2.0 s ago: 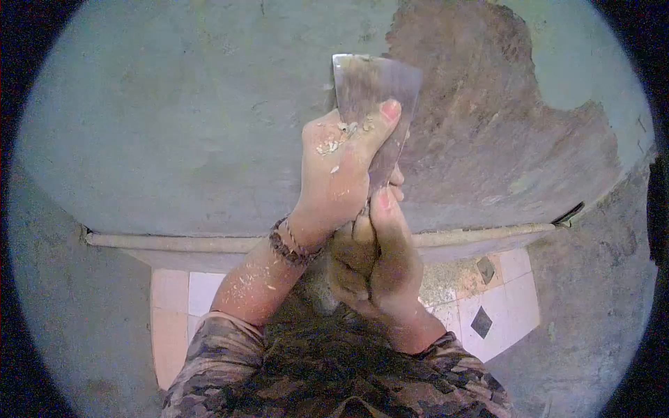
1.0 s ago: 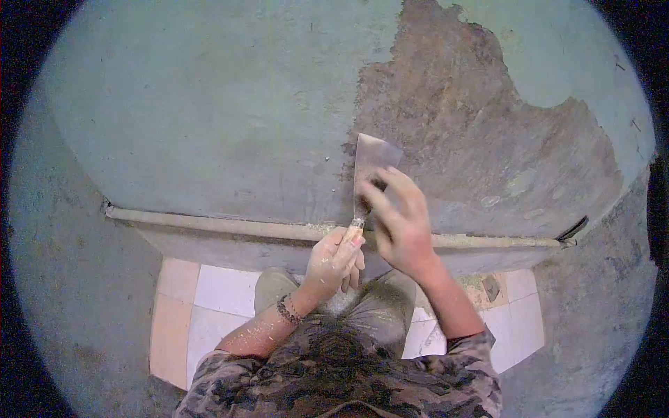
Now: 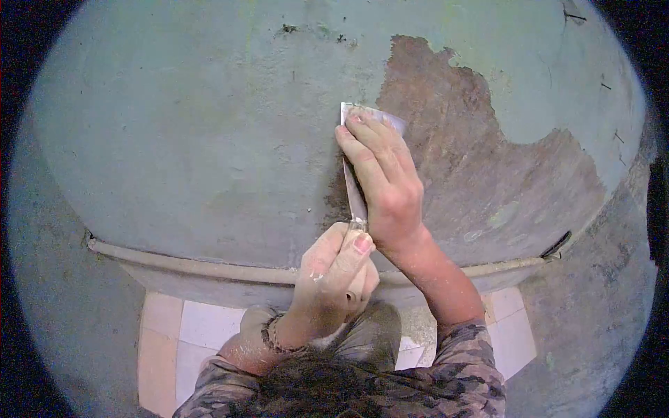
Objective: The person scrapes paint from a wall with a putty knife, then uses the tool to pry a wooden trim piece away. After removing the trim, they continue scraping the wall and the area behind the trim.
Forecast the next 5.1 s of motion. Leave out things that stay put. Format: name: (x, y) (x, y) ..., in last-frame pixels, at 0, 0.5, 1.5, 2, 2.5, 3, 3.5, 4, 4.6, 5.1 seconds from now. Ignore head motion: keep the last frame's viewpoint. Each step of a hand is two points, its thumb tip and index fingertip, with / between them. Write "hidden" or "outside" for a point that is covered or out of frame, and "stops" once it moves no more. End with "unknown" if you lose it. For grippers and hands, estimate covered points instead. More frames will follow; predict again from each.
putty knife with wooden handle: (356, 203) (361, 221) (372, 174) (402, 140) (342, 239) (312, 291) (311, 281) (305, 273) (292, 293) (282, 282)
left hand: (359, 239)/(366, 252) (369, 240)/(378, 251) (381, 196)/(392, 220) (414, 173)/(426, 199) (349, 267)/(353, 271) (315, 304)/(314, 314) (314, 292)/(310, 304) (309, 291)/(309, 300) (297, 305)/(294, 316) (286, 295)/(286, 306)
right hand: (352, 170)/(342, 137) (357, 178)/(352, 146) (366, 127)/(361, 89) (385, 101)/(381, 67) (341, 206)/(333, 175) (313, 276)/(302, 259) (306, 261)/(296, 246) (301, 263)/(289, 248) (283, 277)/(280, 265) (274, 273)/(271, 260)

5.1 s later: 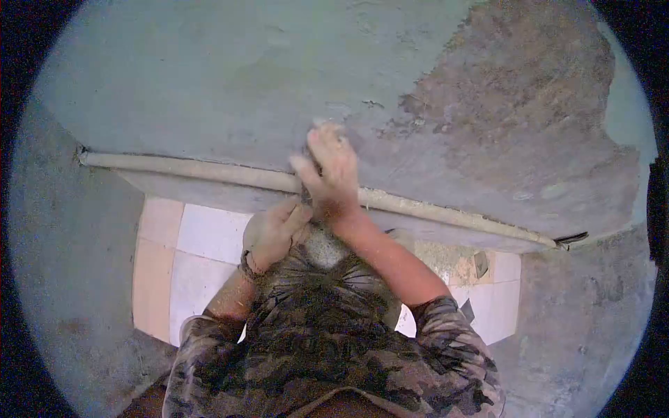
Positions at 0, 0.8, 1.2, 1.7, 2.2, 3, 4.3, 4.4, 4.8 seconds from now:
putty knife with wooden handle: (308, 194) (344, 193) (350, 183) (357, 184) (361, 187) (351, 171) (498, 152) (505, 130) (500, 143)
left hand: (311, 213)/(308, 226) (348, 213)/(339, 229) (349, 203)/(347, 220) (365, 207)/(365, 219) (361, 210)/(360, 232) (345, 201)/(325, 226) (365, 220)/(375, 230) (364, 206)/(370, 219) (366, 178)/(353, 147)
right hand: (299, 182)/(298, 165) (336, 173)/(333, 157) (339, 153)/(338, 144) (349, 148)/(348, 138) (353, 155)/(352, 145) (349, 146)/(346, 130) (425, 121)/(434, 101) (431, 104)/(439, 89) (436, 107)/(442, 96)

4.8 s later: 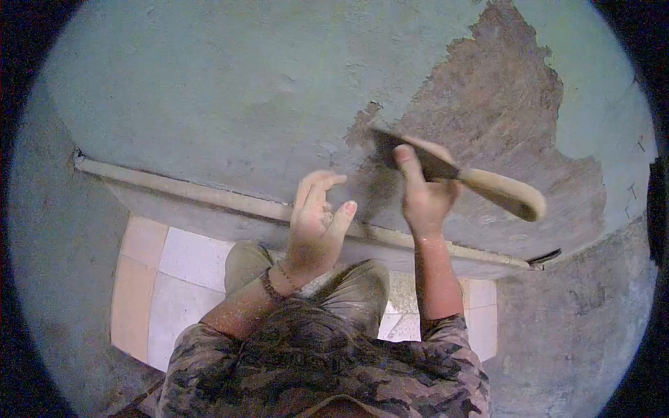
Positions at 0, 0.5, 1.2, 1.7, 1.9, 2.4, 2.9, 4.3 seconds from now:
putty knife with wooden handle: (455, 172) (445, 187) (444, 197) (357, 209) (357, 201) (362, 198) (372, 200) (392, 154)
left hand: (349, 205)/(339, 180) (360, 195)/(337, 144) (360, 194)/(343, 145) (341, 235)/(341, 215) (351, 239)/(353, 232) (361, 223)/(356, 232) (375, 224)/(366, 236) (392, 184)/(390, 201)
right hand: (405, 148)/(410, 139) (403, 155)/(408, 150) (389, 160)/(394, 155) (361, 181)/(362, 154) (361, 167)/(360, 142) (366, 160)/(367, 135) (370, 149)/(378, 137) (389, 106)/(398, 86)

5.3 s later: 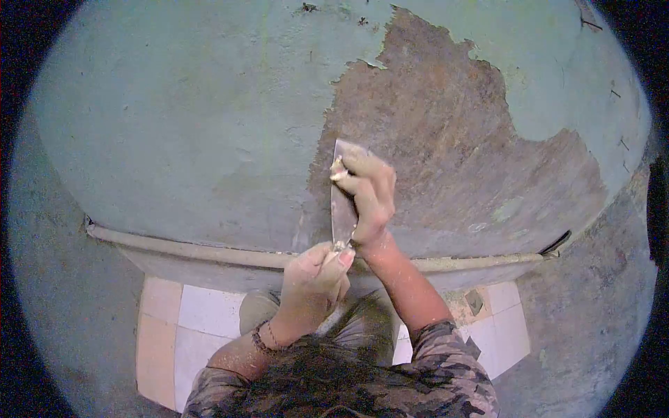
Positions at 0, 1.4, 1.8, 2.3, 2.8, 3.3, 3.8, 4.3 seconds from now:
putty knife with wooden handle: (343, 228) (374, 164) (378, 115) (399, 130) (353, 215) (299, 290) (283, 261) (286, 265)
left hand: (352, 248)/(349, 259) (381, 175)/(395, 192) (392, 141)/(397, 175) (416, 144)/(428, 168) (361, 242)/(370, 254) (303, 303)/(304, 308) (288, 279)/(290, 289) (295, 276)/(293, 287)
right hand: (334, 178)/(339, 162) (362, 94)/(371, 81) (360, 69)/(371, 51) (380, 59)/(387, 46) (343, 168)/(349, 156) (298, 271)/(291, 259) (279, 246)/(269, 238) (280, 244)/(275, 237)

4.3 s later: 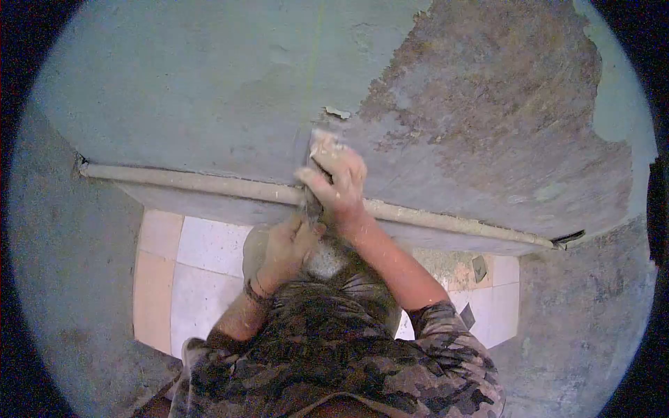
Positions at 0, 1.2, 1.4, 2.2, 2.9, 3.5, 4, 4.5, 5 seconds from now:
putty knife with wooden handle: (313, 207) (330, 195) (331, 202) (342, 183) (375, 145) (373, 186) (343, 170) (370, 162) (344, 159)
left hand: (321, 221)/(317, 233) (338, 224)/(331, 235) (336, 223)/(328, 239) (352, 216)/(350, 230) (390, 188)/(376, 216) (389, 214)/(373, 246) (348, 207)/(355, 219) (376, 192)/(363, 222) (352, 197)/(349, 224)
right hand: (307, 180)/(303, 170) (321, 174)/(324, 159) (319, 174)/(322, 159) (329, 157)/(332, 140) (355, 108)/(359, 84) (352, 149)/(357, 122) (331, 137)/(330, 119) (353, 117)/(356, 95) (332, 117)/(333, 97)

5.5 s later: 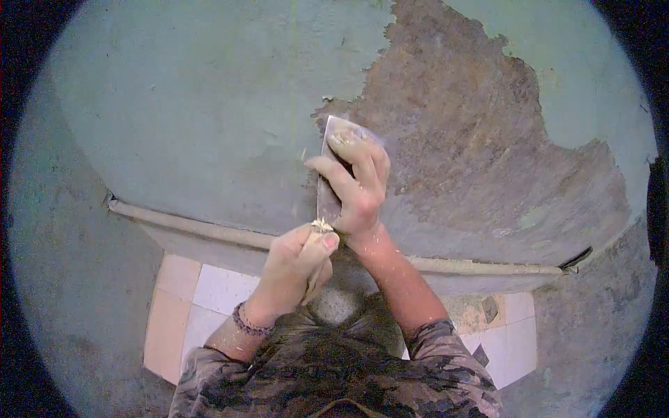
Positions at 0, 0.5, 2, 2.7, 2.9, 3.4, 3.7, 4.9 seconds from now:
putty knife with wooden handle: (327, 208) (343, 166) (378, 130) (346, 192) (323, 257) (305, 257) (296, 243) (304, 222)
left hand: (332, 224)/(329, 248) (348, 203)/(348, 224) (396, 146)/(401, 180) (357, 225)/(354, 242) (338, 281)/(325, 285) (310, 274)/(307, 279) (299, 260)/(301, 270) (312, 251)/(314, 266)
right hand: (318, 170)/(319, 156) (327, 134)/(329, 120) (352, 72)/(356, 60) (332, 160)/(333, 140) (316, 236)/(314, 224) (301, 240)/(293, 232) (289, 226)/(281, 218) (292, 205)/(291, 194)

